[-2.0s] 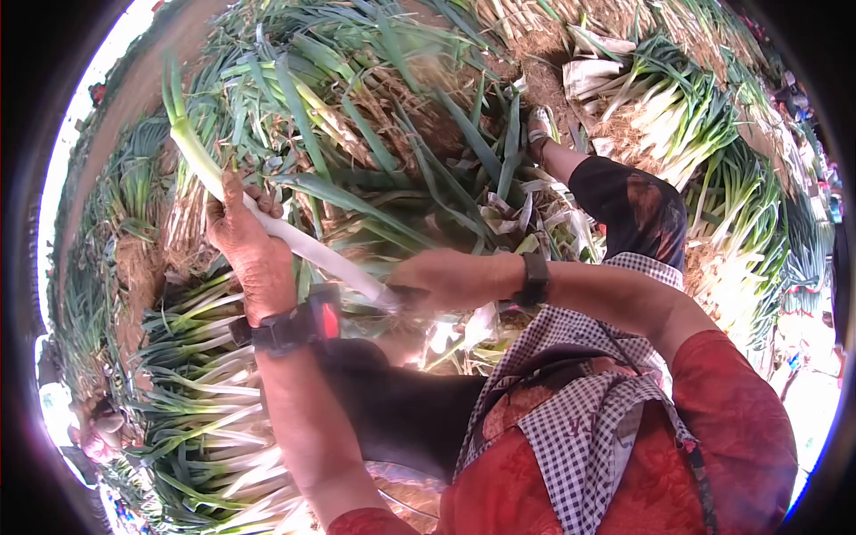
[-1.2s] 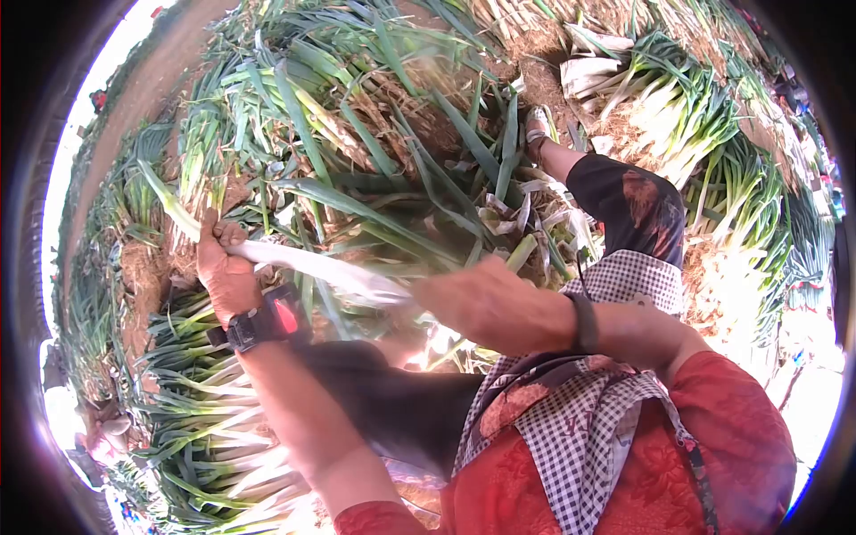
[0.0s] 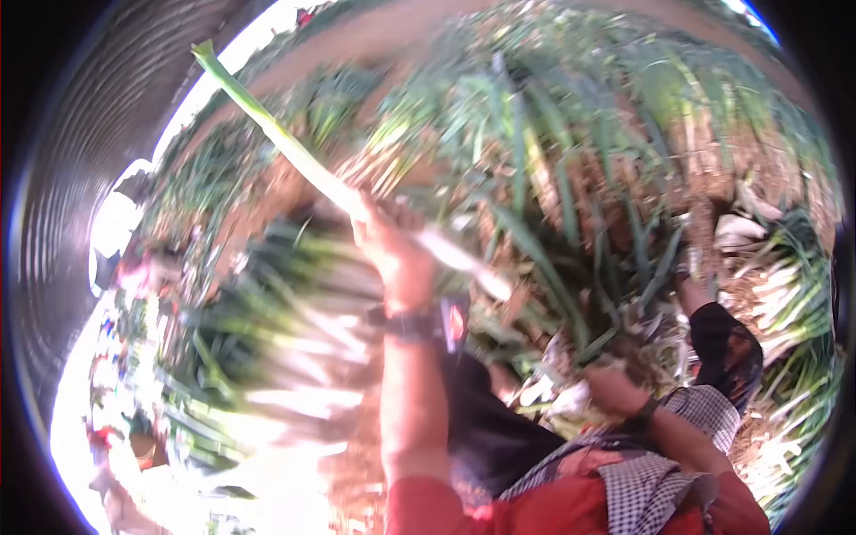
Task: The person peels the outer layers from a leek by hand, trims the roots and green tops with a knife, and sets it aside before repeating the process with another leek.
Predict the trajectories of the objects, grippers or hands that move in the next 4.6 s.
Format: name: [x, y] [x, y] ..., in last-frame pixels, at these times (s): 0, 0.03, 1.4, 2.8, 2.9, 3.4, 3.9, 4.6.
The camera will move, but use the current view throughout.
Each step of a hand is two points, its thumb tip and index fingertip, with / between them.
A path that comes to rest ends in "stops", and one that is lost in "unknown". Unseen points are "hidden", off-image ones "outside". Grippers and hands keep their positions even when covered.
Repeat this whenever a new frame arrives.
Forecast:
slender peeled leek: [350, 201] [335, 217] hidden hidden hidden hidden hidden hidden
thick leek with fanned leaves: hidden hidden hidden [587, 214] [572, 209] [541, 156] [514, 166] [564, 185]
left hand: [363, 193]/[374, 193] [342, 208]/[354, 205] [533, 226]/[530, 223] [581, 213]/[583, 220] [559, 232]/[556, 205] [523, 165]/[525, 151] [508, 154]/[490, 149] [536, 161]/[519, 149]
right hand: [594, 381]/[592, 379] [598, 374]/[597, 373] [591, 255]/[589, 260] [597, 315]/[593, 319] [588, 335]/[585, 339] [584, 341]/[580, 341] [582, 350]/[589, 337] [595, 321]/[606, 311]

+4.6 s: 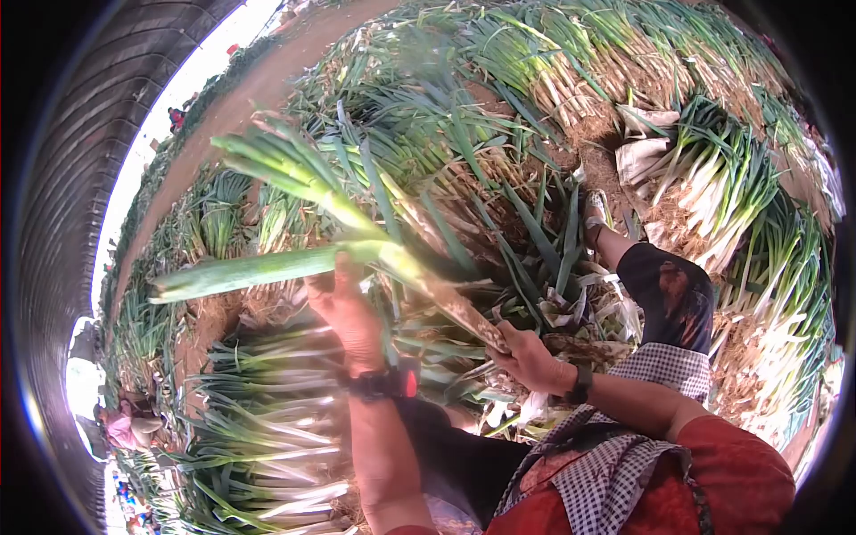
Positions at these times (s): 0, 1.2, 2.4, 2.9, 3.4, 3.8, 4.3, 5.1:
thick leek with fanned leaves: [392, 254] [391, 202] [470, 168] [466, 244] [442, 218] [445, 233] [386, 260] [300, 334]
left hand: [345, 257]/[328, 250] [414, 182]/[437, 191] [436, 106]/[417, 93] [138, 231]/[160, 219] [389, 330]/[380, 310] [439, 229]/[451, 198] [357, 242]/[360, 231] [256, 342]/[274, 314]
right hand: [494, 355]/[501, 341] [531, 365]/[519, 355] [534, 355]/[527, 350] [603, 308]/[599, 299] [582, 289]/[570, 294] [551, 335]/[543, 314] [476, 347]/[465, 331] [415, 352]/[413, 328]

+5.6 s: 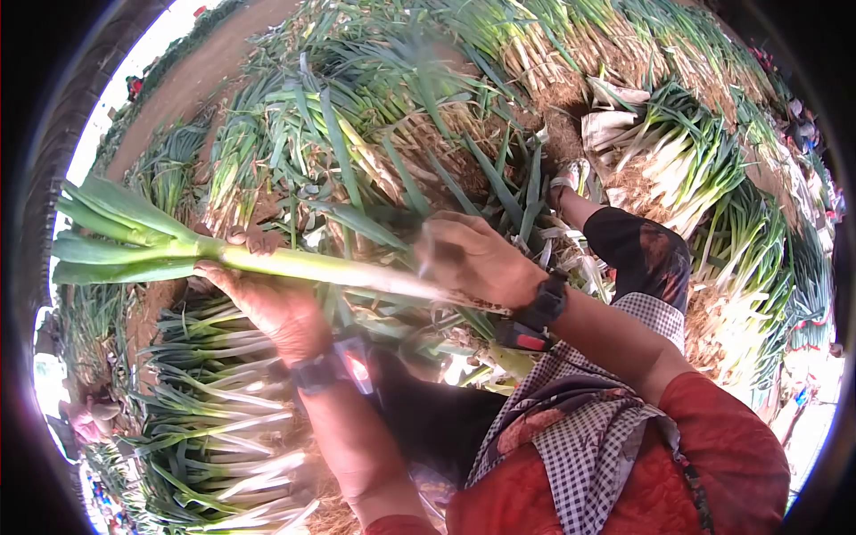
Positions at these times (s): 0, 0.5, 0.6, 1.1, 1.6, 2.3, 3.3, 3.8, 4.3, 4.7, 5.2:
thick leek with fanned leaves: [267, 261] [270, 271] [275, 261] [277, 269] [286, 295] [288, 267] [285, 281] [293, 274] [296, 275] [301, 284] [295, 300]
left hand: [200, 270]/[212, 229] [189, 295]/[207, 250] [197, 284]/[211, 227] [200, 283]/[225, 206] [171, 329]/[187, 249] [199, 275]/[210, 230] [177, 298]/[192, 268] [181, 299]/[197, 266] [188, 295]/[206, 259] [203, 264]/[213, 253] [188, 288]/[205, 266]
right hand: [433, 231]/[429, 236] [456, 257]/[457, 249] [417, 279]/[420, 265] [417, 268]/[416, 266] [526, 278]/[521, 270] [435, 311]/[437, 287] [458, 280]/[457, 255] [447, 290]/[453, 267] [449, 299]/[455, 276] [463, 299]/[471, 284] [481, 266]/[487, 267]

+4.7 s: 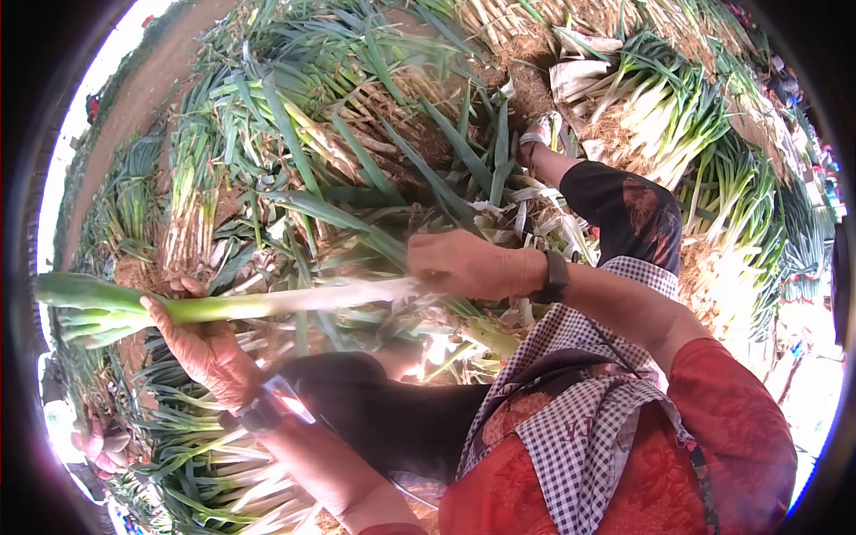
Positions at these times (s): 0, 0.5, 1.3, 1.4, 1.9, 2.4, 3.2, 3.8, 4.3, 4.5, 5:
thick leek with fanned leaves: [241, 306] [250, 313] [245, 303] [241, 303] [211, 330] [222, 320] [229, 316] [236, 322] [238, 328] [243, 326] [229, 336]
left hand: [147, 303]/[157, 286] [143, 327]/[154, 300] [149, 332]/[165, 306] [150, 337]/[163, 310] [137, 355]/[141, 315] [147, 315]/[154, 286] [159, 304]/[174, 300] [152, 334]/[162, 320] [155, 320]/[167, 313] [159, 323]/[166, 314] [156, 339]/[166, 323]
right hand: [423, 290]/[430, 273] [438, 253]/[445, 252] [399, 285]/[395, 263] [408, 266]/[404, 249] [384, 326]/[386, 299] [401, 333]/[408, 315] [398, 331]/[396, 307] [518, 261]/[507, 245] [437, 327]/[434, 314] [470, 293]/[469, 281] [437, 305]/[434, 293]

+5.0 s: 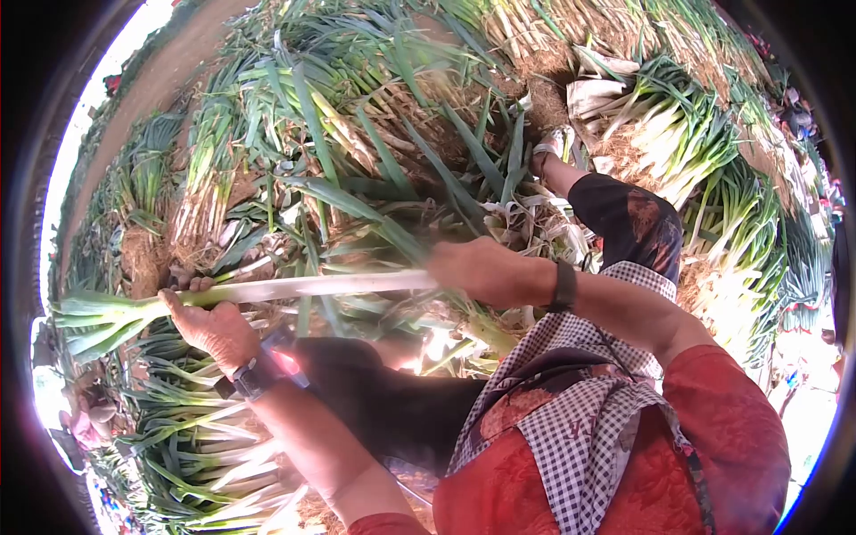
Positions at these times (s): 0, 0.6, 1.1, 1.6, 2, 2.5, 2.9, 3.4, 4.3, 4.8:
thick leek with fanned leaves: [241, 292] [208, 304] [187, 308] [185, 333] [185, 468] hidden hidden hidden hidden hidden
leek with long bent leaves: hidden hidden hidden hidden hidden hidden [337, 123] [337, 123] [379, 130] [388, 148]
left hand: [164, 290]/[177, 276] [181, 289]/[178, 285] [170, 292]/[180, 296] [182, 322]/[192, 318] [185, 497]/[176, 480] outside [169, 373]/[168, 349] [272, 205]/[289, 210] [330, 191]/[342, 184] [367, 126]/[364, 131]
right hand: [445, 285]/[443, 274] [425, 305]/[424, 299] [448, 279]/[454, 285] [413, 360]/[401, 342] [428, 404]/[429, 393] [482, 258]/[487, 249] [445, 272]/[449, 258] [369, 161]/[375, 159] [419, 214]/[422, 220] [471, 257]/[468, 271]

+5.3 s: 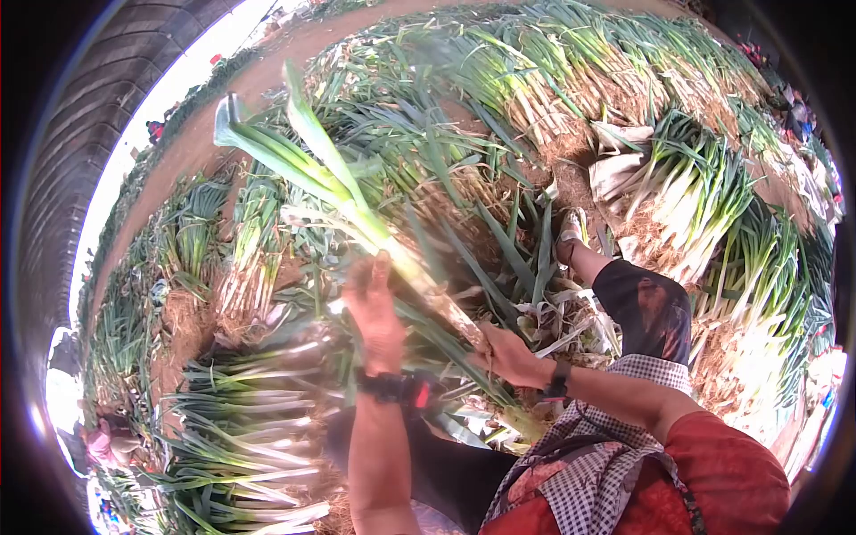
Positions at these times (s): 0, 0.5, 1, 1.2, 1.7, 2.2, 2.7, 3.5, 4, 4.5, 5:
leek with long bent leaves: [379, 238] [345, 232] [345, 304] [355, 303] [378, 309] [387, 300] [384, 301] [394, 291] [412, 297] [331, 289] [302, 302]
left hand: [383, 258]/[381, 266] [439, 315]/[439, 296] [309, 294]/[312, 275] [322, 295]/[332, 276] [360, 317]/[368, 277] [396, 321]/[392, 267] [404, 328]/[393, 275] [404, 306]/[400, 285] [445, 315]/[441, 306] [355, 304]/[336, 277] [280, 302]/[279, 285]
right hand: [471, 353]/[483, 336] [439, 351]/[443, 347] [442, 359]/[435, 339] [387, 329]/[381, 307] [416, 299]/[407, 302] [469, 355]/[468, 329] [468, 367]/[464, 355] [530, 416]/[525, 404] [486, 361]/[487, 350] [518, 301]/[515, 304] [476, 340]/[475, 317]

